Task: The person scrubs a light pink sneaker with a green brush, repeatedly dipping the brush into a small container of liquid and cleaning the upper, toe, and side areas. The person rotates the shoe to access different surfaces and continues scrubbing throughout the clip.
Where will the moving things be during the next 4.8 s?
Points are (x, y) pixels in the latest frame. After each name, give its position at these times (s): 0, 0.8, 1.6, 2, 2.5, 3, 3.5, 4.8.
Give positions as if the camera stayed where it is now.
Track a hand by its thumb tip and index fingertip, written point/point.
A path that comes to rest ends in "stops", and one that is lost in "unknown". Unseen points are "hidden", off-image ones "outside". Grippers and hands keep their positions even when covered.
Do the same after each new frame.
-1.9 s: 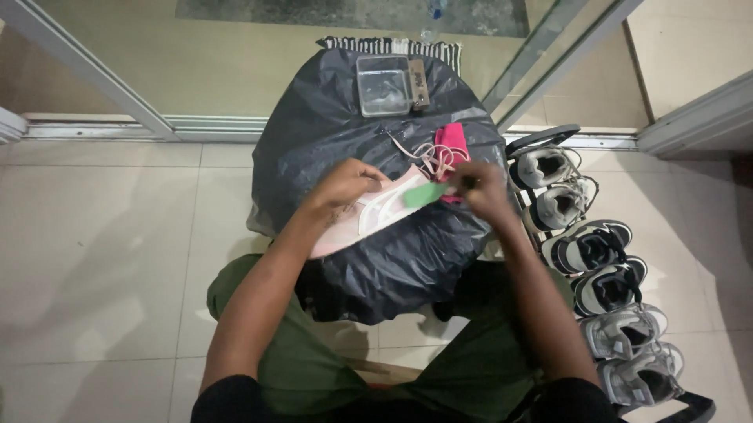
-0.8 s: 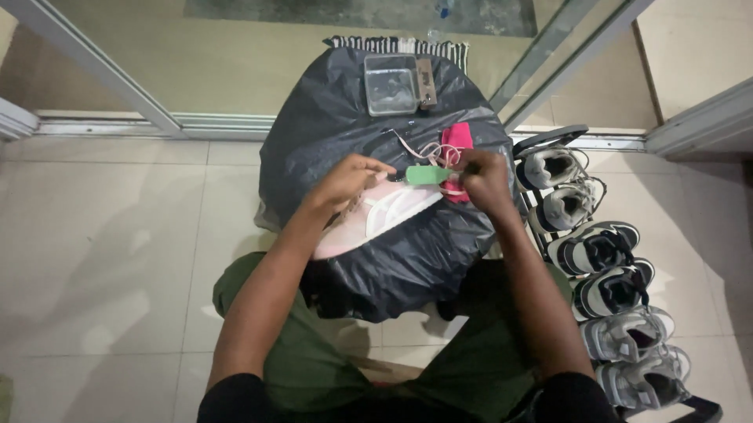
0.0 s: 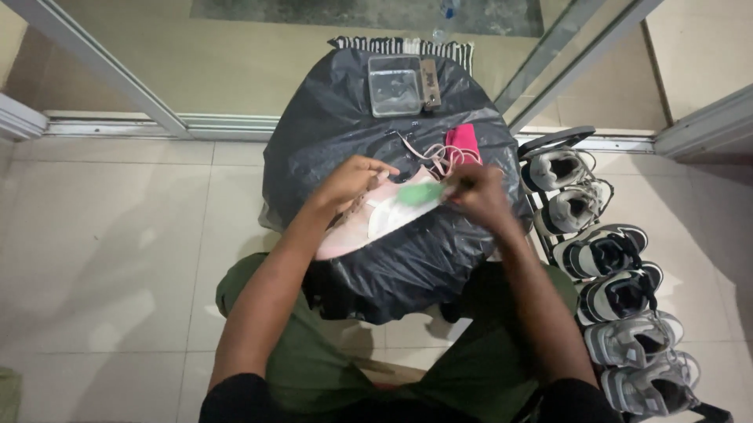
green scrubbing brush: (427, 192) (412, 211) (435, 181) (412, 192) (371, 218) (385, 204) (397, 196) (397, 204)
right hand: (444, 198)/(444, 185) (426, 207)/(425, 204) (459, 186)/(451, 181) (437, 199)/(426, 188) (399, 214)/(385, 208) (408, 202)/(404, 197) (429, 199)/(420, 194) (421, 204)/(417, 192)

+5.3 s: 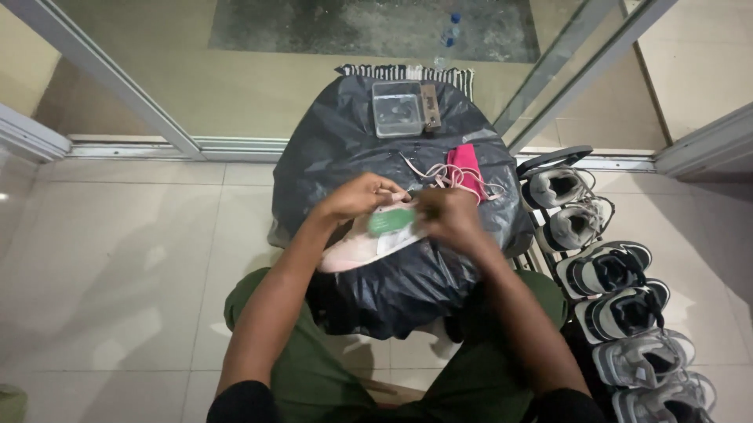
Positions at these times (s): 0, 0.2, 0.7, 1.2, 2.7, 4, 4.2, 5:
light pink sneaker: (379, 235) (382, 242) (381, 241) (382, 242) (402, 272) (403, 239) (399, 241) (370, 215)
green scrubbing brush: (399, 220) (375, 233) (368, 234) (376, 232) (480, 197) (462, 204) (456, 215) (463, 210)
left hand: (399, 193)/(407, 192) (402, 203)/(417, 204) (405, 207)/(416, 204) (398, 205)/(414, 203) (442, 238)/(435, 232) (412, 214)/(412, 220) (402, 210)/(397, 229) (395, 254)/(403, 252)
right hand: (421, 220)/(416, 211) (396, 236)/(392, 229) (393, 230)/(387, 229) (396, 231)/(394, 225) (488, 200)/(491, 192) (459, 202)/(459, 193) (456, 209)/(456, 199) (463, 213)/(468, 206)

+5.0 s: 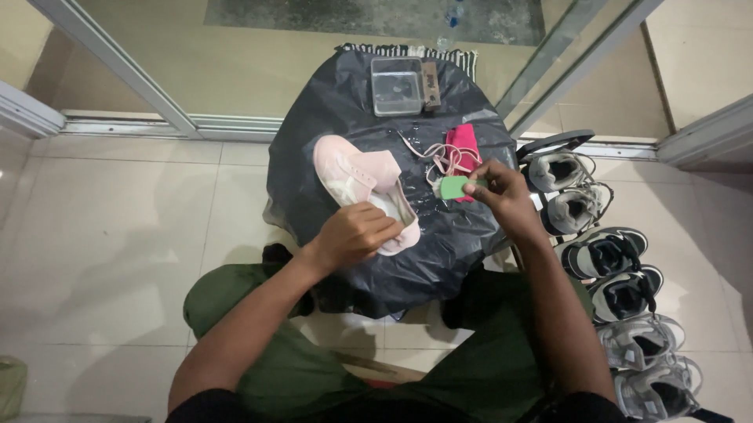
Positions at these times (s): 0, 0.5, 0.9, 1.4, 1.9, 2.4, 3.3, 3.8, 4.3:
green scrubbing brush: (459, 187) (439, 216) (420, 240) (415, 237) (398, 247) (428, 218) (408, 234) (460, 186) (455, 201)
left hand: (389, 231)/(397, 229) (398, 252)/(403, 238) (397, 238)/(390, 251) (399, 230)/(405, 233) (400, 228)/(397, 238) (399, 221)/(403, 226) (397, 219)/(401, 222) (402, 239)/(412, 204) (405, 220)/(408, 219)
right hand: (459, 189)/(464, 183) (448, 216)/(453, 204) (432, 232)/(435, 224) (433, 224)/(435, 222) (412, 241)/(418, 234) (447, 209)/(449, 207) (430, 222)/(431, 217) (468, 183)/(484, 178) (463, 197)/(475, 190)

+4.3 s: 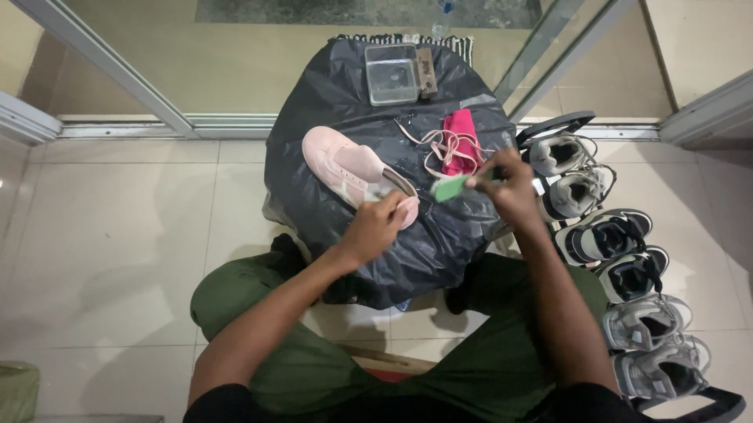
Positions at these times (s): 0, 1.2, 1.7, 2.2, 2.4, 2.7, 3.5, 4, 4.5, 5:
green scrubbing brush: (455, 186) (431, 198) (405, 220) (396, 224) (435, 195) (424, 201) (435, 198) (440, 190) (462, 151) (411, 73)
left hand: (405, 207)/(409, 205) (401, 194)/(404, 195) (404, 193)/(407, 194) (406, 192)/(407, 193) (404, 191)/(407, 191) (405, 189)/(407, 187) (402, 187)/(405, 187) (405, 189)/(406, 190) (411, 211)/(410, 198) (394, 220)/(400, 194)
right hand: (463, 181)/(476, 173) (447, 190)/(450, 187) (427, 209)/(429, 206) (411, 215)/(417, 213) (448, 193)/(454, 191) (445, 190)/(451, 189) (449, 191)/(456, 187) (452, 181)/(464, 180) (471, 156)/(488, 148) (418, 83)/(434, 77)

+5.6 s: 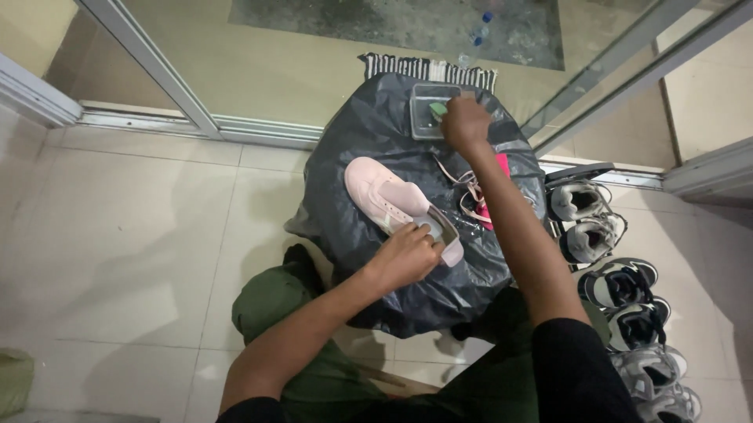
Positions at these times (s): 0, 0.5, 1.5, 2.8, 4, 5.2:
light pink sneaker: (398, 208) (399, 210) (408, 206) (412, 202) (407, 202) (426, 233)
green scrubbing brush: (440, 112) (443, 104) (513, 165) (464, 229) (485, 220) (464, 235)
left hand: (437, 256)/(433, 250) (436, 253)/(433, 250) (469, 217)/(459, 221) (465, 208)/(453, 223) (452, 210)/(444, 225) (405, 204)/(395, 234)
right hand: (448, 121)/(451, 120) (444, 115)/(455, 104) (518, 184)/(526, 176) (478, 219)/(487, 217) (516, 211)/(514, 214) (468, 231)/(466, 227)

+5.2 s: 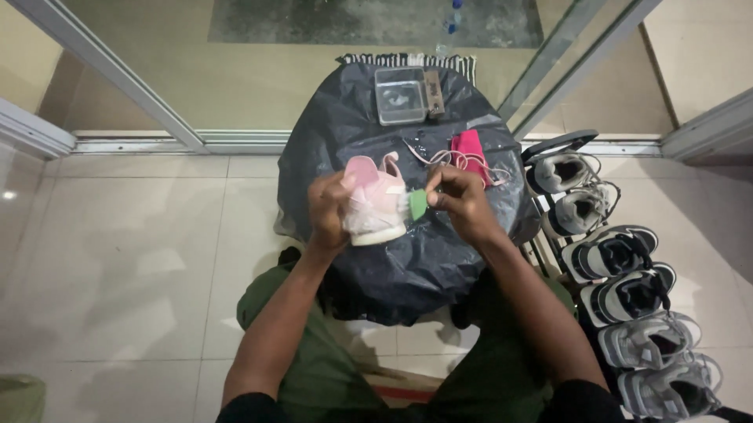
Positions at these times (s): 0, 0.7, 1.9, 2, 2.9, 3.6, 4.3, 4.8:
light pink sneaker: (374, 202) (360, 213) (380, 205) (379, 206) (376, 203) (375, 203) (368, 198) (366, 195)
green scrubbing brush: (420, 203) (394, 217) (408, 189) (401, 210) (401, 198) (402, 193) (395, 196) (408, 185)
left hand: (347, 174)/(344, 207) (362, 181)/(357, 206) (369, 191)/(364, 226) (366, 191)/(360, 224) (361, 182)/(366, 214) (355, 177)/(359, 217) (347, 175)/(355, 200) (341, 169)/(353, 186)
right hand: (422, 198)/(423, 196) (403, 212)/(404, 210) (417, 214)/(410, 199) (415, 240)/(409, 223) (415, 225)/(410, 210) (409, 219)/(408, 200) (404, 227)/(399, 212) (418, 214)/(413, 194)

